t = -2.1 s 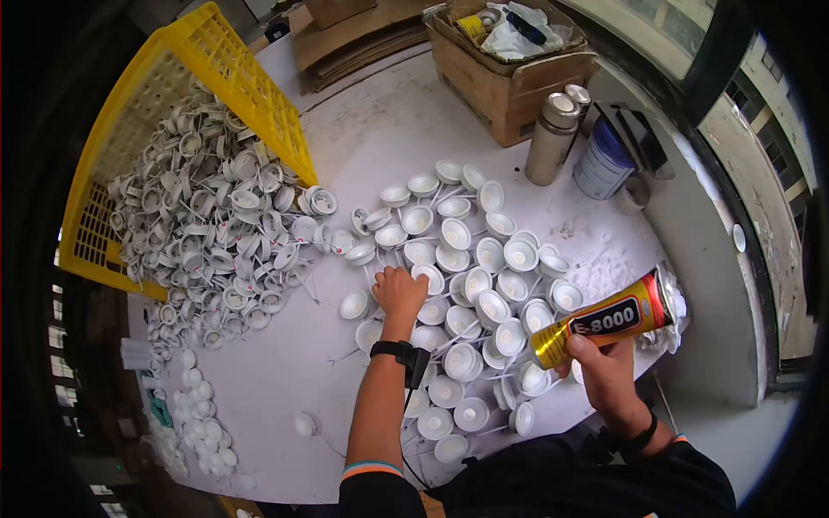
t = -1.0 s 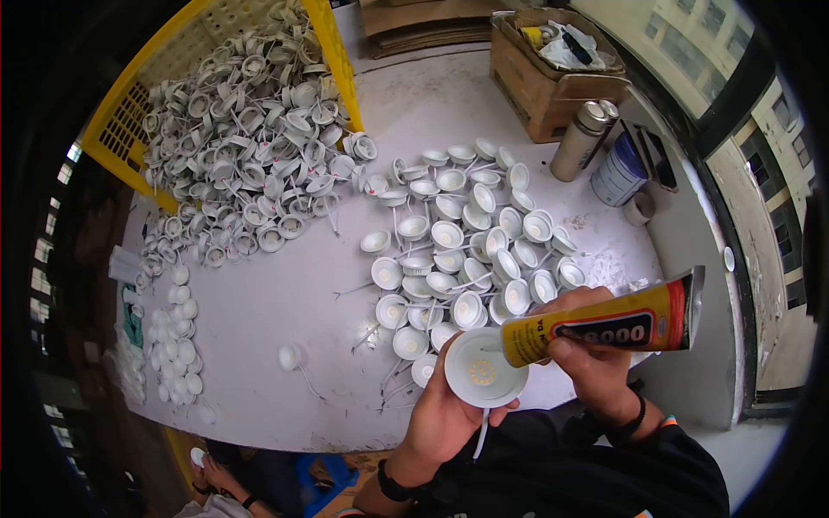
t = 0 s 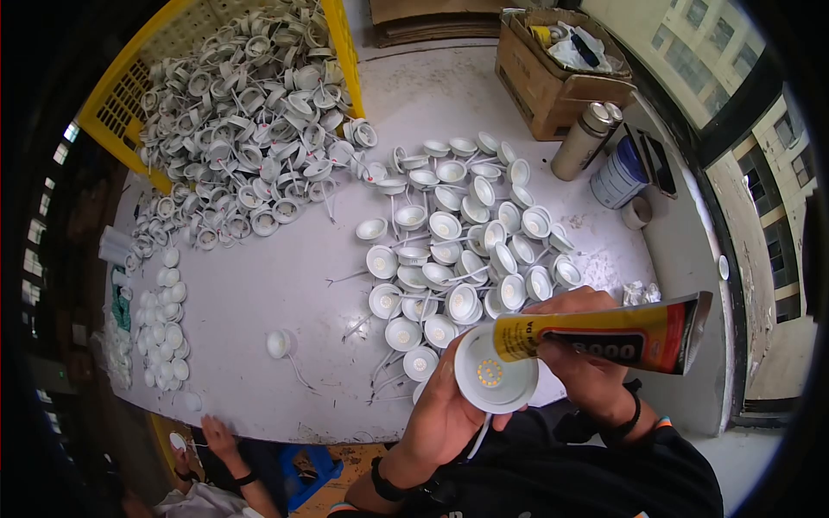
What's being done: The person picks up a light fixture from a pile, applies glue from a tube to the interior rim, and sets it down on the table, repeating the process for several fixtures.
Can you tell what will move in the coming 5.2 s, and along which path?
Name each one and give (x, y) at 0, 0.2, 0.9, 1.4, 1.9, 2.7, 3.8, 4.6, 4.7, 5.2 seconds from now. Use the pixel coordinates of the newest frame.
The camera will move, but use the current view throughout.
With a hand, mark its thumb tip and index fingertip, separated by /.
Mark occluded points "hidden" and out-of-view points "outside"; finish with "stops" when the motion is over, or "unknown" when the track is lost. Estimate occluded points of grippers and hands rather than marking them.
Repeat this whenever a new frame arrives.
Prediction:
yellow E-8000 glue tube: (602, 337) (601, 338) (600, 369) (609, 338) (572, 303) (626, 299) (642, 259) (615, 302) (613, 320) (601, 344)
white round light fixture: (496, 368) (497, 367) (479, 363) (484, 365) (488, 361) (400, 347) (288, 341) stops
white round light fixture: (504, 259) (504, 259) (504, 259) (504, 259) (504, 259) (504, 259) (506, 257) (497, 345) (493, 359) (493, 371)
left hand: (444, 356)/(491, 334) (446, 353)/(494, 333) (428, 351)/(479, 333) (435, 364)/(465, 329) (438, 343)/(491, 322) (365, 340)/(407, 325) (509, 261)/(485, 260) (440, 331)/(494, 326) (444, 343)/(495, 334) (439, 360)/(494, 345)
right hand: (536, 346)/(553, 320) (535, 350)/(552, 320) (547, 360)/(555, 323) (557, 378)/(561, 323) (524, 349)/(512, 317) (617, 312)/(587, 281) (621, 266)/(608, 259) (567, 326)/(569, 290) (561, 342)/(570, 305) (529, 364)/(546, 328)

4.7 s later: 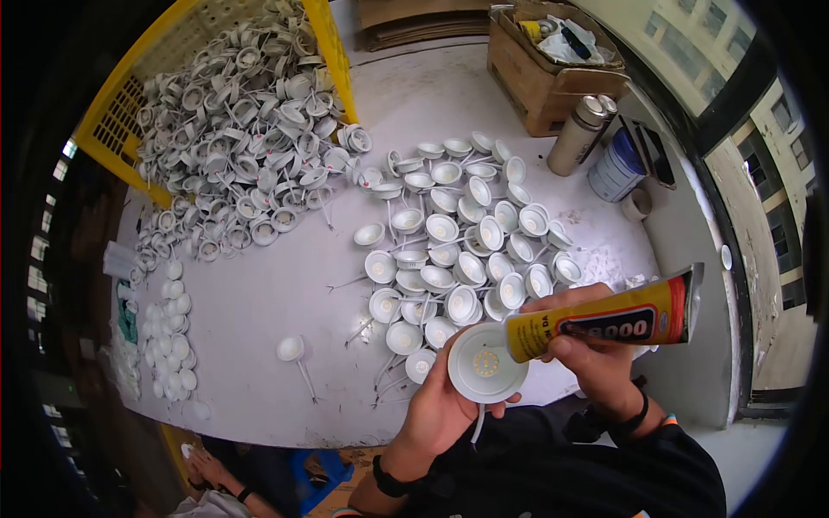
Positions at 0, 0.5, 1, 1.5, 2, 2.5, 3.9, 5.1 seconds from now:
yellow E-8000 glue tube: (604, 322) (590, 349) (590, 350) (595, 369) (606, 354) (572, 317) (611, 270) (614, 284)
white round light fixture: (487, 363) (467, 387) (474, 385) (474, 378) (503, 382) (509, 377) (293, 359) (284, 365)
left hand: (437, 348)/(489, 337) (431, 365)/(486, 349) (437, 365)/(486, 346) (425, 361)/(482, 347) (434, 366)/(477, 342) (433, 351)/(497, 340) (274, 364)/(266, 373) (456, 309)/(447, 302)
right hand: (550, 346)/(559, 309) (517, 369)/(534, 334) (516, 365)/(530, 332) (535, 361)/(538, 337) (553, 396)/(556, 345) (518, 359)/(512, 327) (595, 284)/(579, 275) (603, 296)/(591, 287)

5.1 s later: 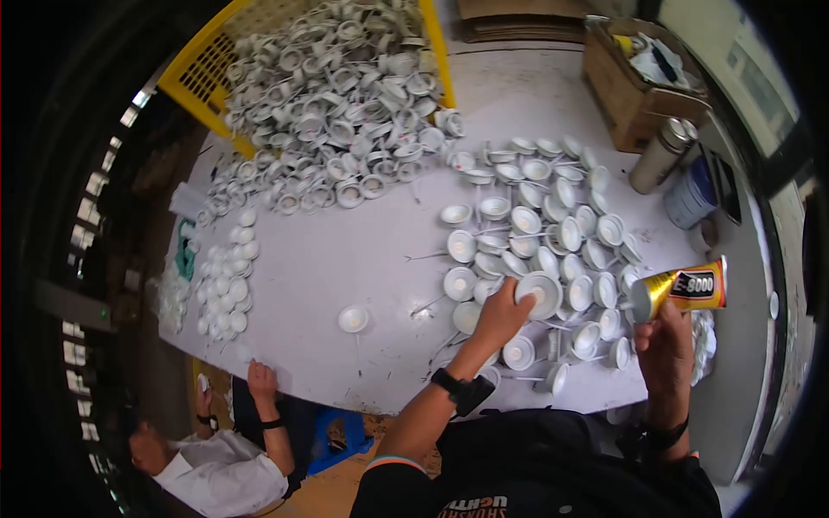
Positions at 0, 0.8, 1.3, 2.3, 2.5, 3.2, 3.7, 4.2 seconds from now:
yellow E-8000 glue tube: (680, 289) (657, 343) (653, 354) (644, 377) (650, 362) (634, 325) (669, 322) (627, 275)
white round light fixture: (538, 295) (546, 355) (550, 355) (556, 349) (565, 349) (588, 356) (427, 368) (330, 354)
left hand: (531, 296)/(523, 288) (499, 340)/(548, 335) (500, 341)/(551, 332) (488, 341)/(536, 329) (489, 340)/(530, 326) (493, 336)/(550, 334) (405, 340)/(450, 327) (336, 333)/(347, 337)
right hand: (671, 297)/(660, 289) (603, 355)/(615, 319) unknown

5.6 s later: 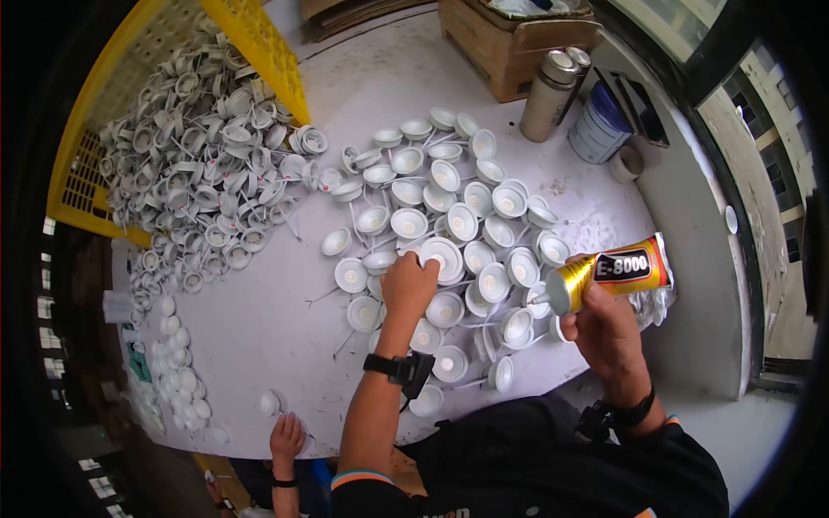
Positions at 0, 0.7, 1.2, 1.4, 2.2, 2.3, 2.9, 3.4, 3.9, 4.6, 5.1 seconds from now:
yellow E-8000 glue tube: (609, 272) (587, 417) (573, 432) (575, 430) (584, 450) (584, 453) (549, 415) (580, 386) (567, 368) (552, 373) (584, 367)
white round light fixture: (440, 259) (455, 416) (458, 433) (462, 433) (459, 418) (456, 418) (461, 414) (440, 416) (338, 408) (302, 395) (289, 387)
left hand: (430, 267)/(414, 265) (403, 408)/(451, 377) (402, 424)/(447, 388) (407, 425)/(451, 388) (404, 417)/(440, 375) (404, 421)/(435, 375) (410, 405)/(456, 371) (388, 406)/(448, 389) (306, 412)/(339, 390) (286, 395)/(302, 389) (319, 367)/(314, 355)
right hand: (594, 285)/(571, 266) (512, 436)/(513, 380) (495, 446)/(494, 393) (498, 444)/(497, 391) (512, 428)/(516, 406) (518, 436)/(518, 416) (467, 446)/(468, 413) (518, 421)/(520, 372) (549, 383)/(528, 360) (544, 385)/(520, 359) (578, 378)/(549, 358)

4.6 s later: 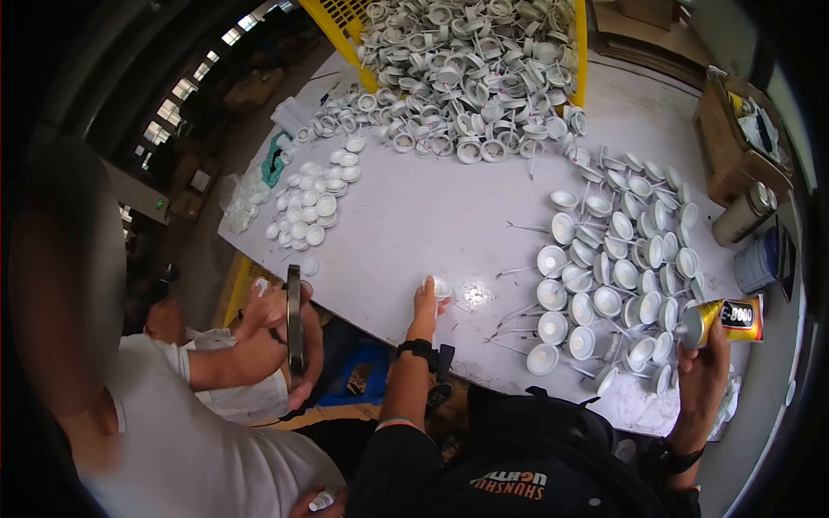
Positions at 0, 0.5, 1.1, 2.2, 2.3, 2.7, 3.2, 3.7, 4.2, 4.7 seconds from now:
yellow E-8000 glue tube: (723, 321) (742, 318) (744, 286) (723, 334) (725, 321) (714, 293) (737, 326) (721, 335) (718, 340) (719, 344)
white round light fixture: (552, 262) (552, 262) (561, 226) (665, 332) (664, 333) (652, 342) (650, 318) (656, 311) (665, 305) (674, 296)
left hand: (427, 276)/(438, 284) (510, 266)/(506, 257) (593, 231)/(572, 233) (650, 324)/(649, 313) (651, 335)/(646, 330) (655, 348)/(655, 348) (602, 295)/(639, 311) (608, 301)/(636, 304) stops
right hand: (719, 324)/(708, 308) (740, 319)/(725, 310) (738, 285)/(727, 283) (708, 318)/(703, 299) (715, 310)/(696, 301) (715, 286)/(690, 281) (706, 326)/(711, 302) (677, 327)/(691, 302) stops

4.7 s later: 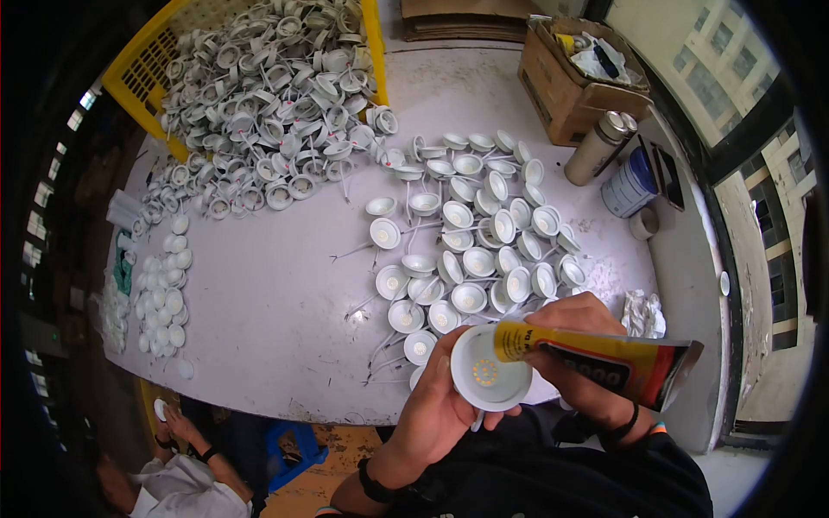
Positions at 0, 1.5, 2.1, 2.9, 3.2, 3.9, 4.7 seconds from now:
yellow E-8000 glue tube: (598, 361) (606, 327) (585, 282) (600, 269) (608, 273) (611, 308) (603, 326)
white round light fixture: (491, 366) (525, 368) (310, 313) (300, 278) (300, 278) hidden hidden
white round light fixture: (449, 268) (449, 268) (449, 268) (451, 268) (456, 270) (488, 338) (490, 343)
left hand: (435, 354)/(479, 334) (415, 345)/(467, 331) (295, 313)/(304, 317) (452, 264)/(431, 257) (448, 266)/(435, 262) (441, 321)/(488, 314) unknown
right hand: (526, 355)/(537, 327) (549, 348)/(548, 317) (557, 295)/(547, 289) (578, 276)/(568, 272) (587, 281)/(579, 272) (564, 321)/(564, 292) (539, 333)/(546, 298)

